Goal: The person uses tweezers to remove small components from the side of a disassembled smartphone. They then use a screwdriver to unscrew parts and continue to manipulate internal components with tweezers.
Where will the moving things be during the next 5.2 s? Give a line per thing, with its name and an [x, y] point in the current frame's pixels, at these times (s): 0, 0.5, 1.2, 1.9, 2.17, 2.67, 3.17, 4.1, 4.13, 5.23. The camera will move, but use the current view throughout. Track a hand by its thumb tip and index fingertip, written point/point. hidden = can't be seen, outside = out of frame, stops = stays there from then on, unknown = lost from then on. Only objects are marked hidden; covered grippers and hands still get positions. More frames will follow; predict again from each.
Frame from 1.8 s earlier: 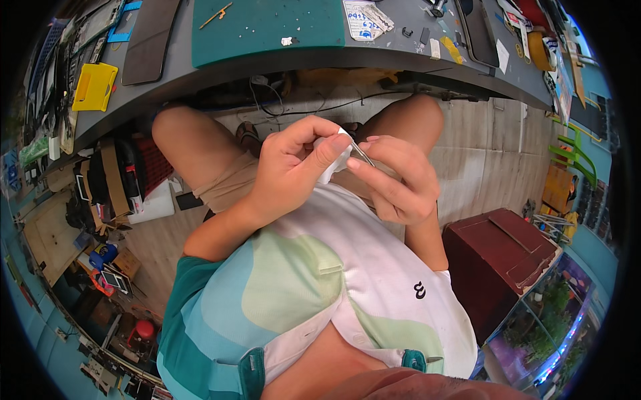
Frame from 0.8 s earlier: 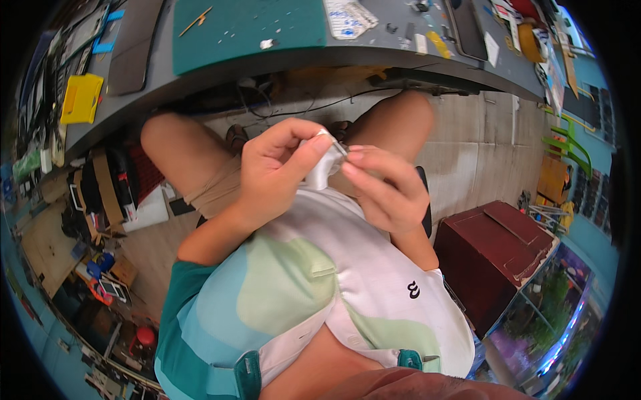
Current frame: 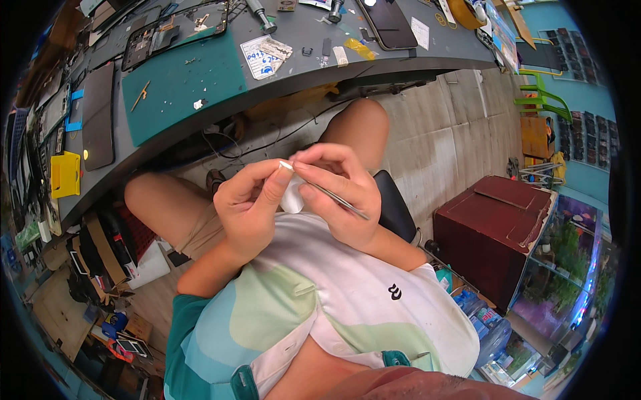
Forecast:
metal tweezers: [330, 195] [329, 190] [474, 121] [495, 102] [474, 126] [427, 164] [435, 161] [455, 178] [455, 178] [481, 62]
white cleaning wipe: [291, 195] [295, 197] [441, 113] [468, 93] [448, 120] [400, 173] [412, 166] [433, 183] [433, 182] [456, 67]
left hand: [281, 174]/[286, 163] [286, 169]/[305, 160] [309, 193]/[326, 174] [297, 174]/[301, 164] [297, 167]/[301, 158] [365, 86]/[348, 73] [377, 81]/[363, 72] [434, 4]/[433, 1] [433, 5]/[432, 3] [435, 28]/outside
right hand: [303, 190]/[297, 164] [310, 176]/[305, 158] [454, 106]/[453, 92] [483, 89]/[479, 76] [460, 117]/[455, 103] [411, 165]/[407, 152] [420, 160]/[419, 149] [443, 174]/[443, 163] [443, 174]/[443, 163] [468, 55]/[458, 44]

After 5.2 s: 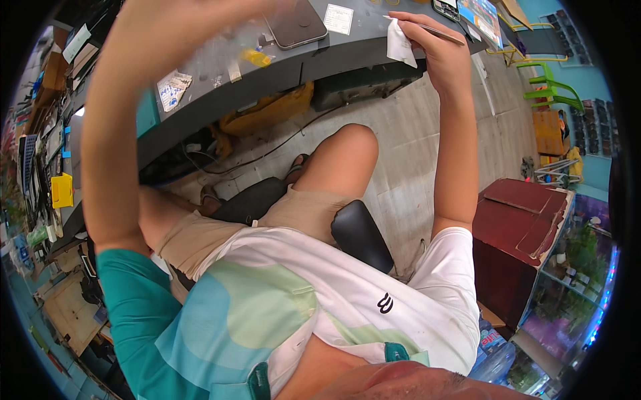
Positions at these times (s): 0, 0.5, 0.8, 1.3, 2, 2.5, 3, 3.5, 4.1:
metal tweezers: [431, 30] [414, 17] [406, 13] [440, 52] [164, 107] [152, 115] [149, 118] stops
white cleaning wipe: [400, 45] [387, 39] [380, 33] [416, 74] [196, 135] [181, 141] [179, 143] stops
left hand: [287, 5]/outside [302, 123]/[293, 104] [327, 88]/[319, 88] [339, 79]/[333, 76] [177, 197]/[172, 186] [114, 166]/[114, 148] [119, 157]/[122, 137] stops
right hand: [408, 25]/[397, 17] [390, 17]/[380, 10] [385, 14]/[375, 9] [429, 52]/[413, 28] [169, 126]/[152, 114] [156, 129]/[147, 116] [155, 131]/[145, 119] stops

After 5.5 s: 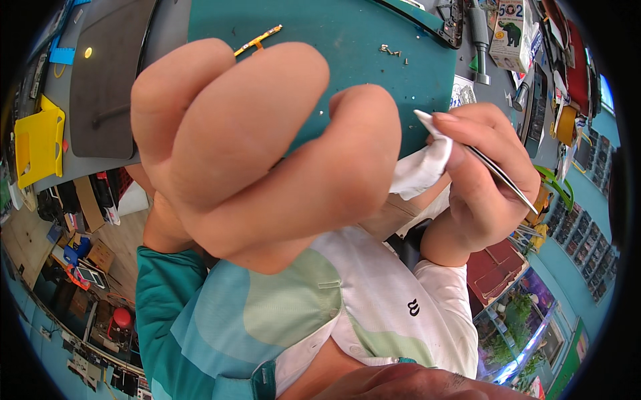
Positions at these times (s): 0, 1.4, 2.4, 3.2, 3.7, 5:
metal tweezers: [483, 160] [552, 152] [573, 161] [535, 154] [521, 143] [477, 136]
white cleaning wipe: [422, 168] hidden [507, 124] stops
disassembled black smartphone: [108, 80] [108, 80] [108, 80] outside [47, 55] [296, 215]
left hand: [359, 153]/[396, 125] [514, 125]/[519, 124] unknown
right hand: [452, 161]/[442, 115] [585, 149]/[532, 120] [592, 186]/[574, 146] [542, 155]/[526, 117] [524, 139]/[504, 101] [458, 130]/[459, 101]

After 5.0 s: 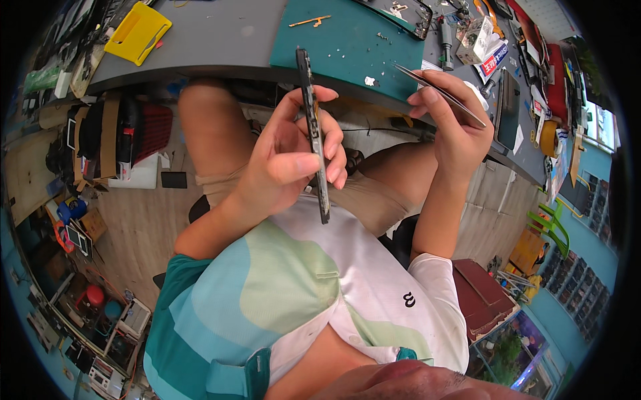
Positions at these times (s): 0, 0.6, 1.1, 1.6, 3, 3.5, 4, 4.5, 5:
metal tweezers: [443, 95] [442, 91] [444, 89] [442, 89] hidden [440, 88] [469, 126] [411, 237] [402, 247]
disassembled black smartphone: [314, 135] [345, 161] [342, 150] [341, 152] hidden [341, 152] [342, 178] [326, 230] [321, 235]
left hand: [310, 161]/[335, 89] [342, 188]/[350, 120] [345, 170]/[345, 112] [343, 174]/[343, 111] unknown

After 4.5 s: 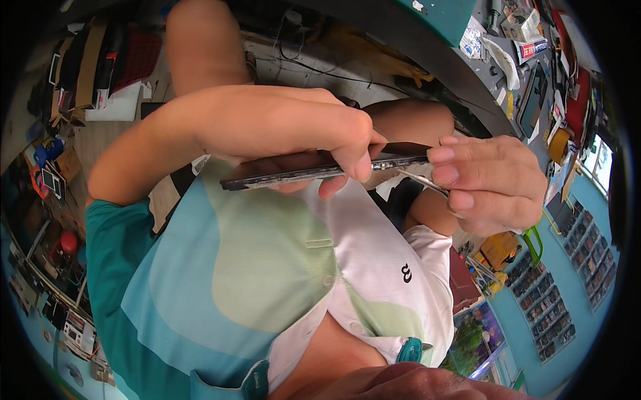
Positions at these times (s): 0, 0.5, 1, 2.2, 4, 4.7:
metal tweezers: [443, 192] [429, 202] stops
left hand: [343, 174]/[361, 157] [342, 185]/[363, 169] stops
right hand: [453, 197]/[455, 190] [435, 198]/[435, 204] [431, 195]/[431, 204] [431, 190]/[436, 199] [431, 193]/[435, 200] [439, 198]/[440, 200]

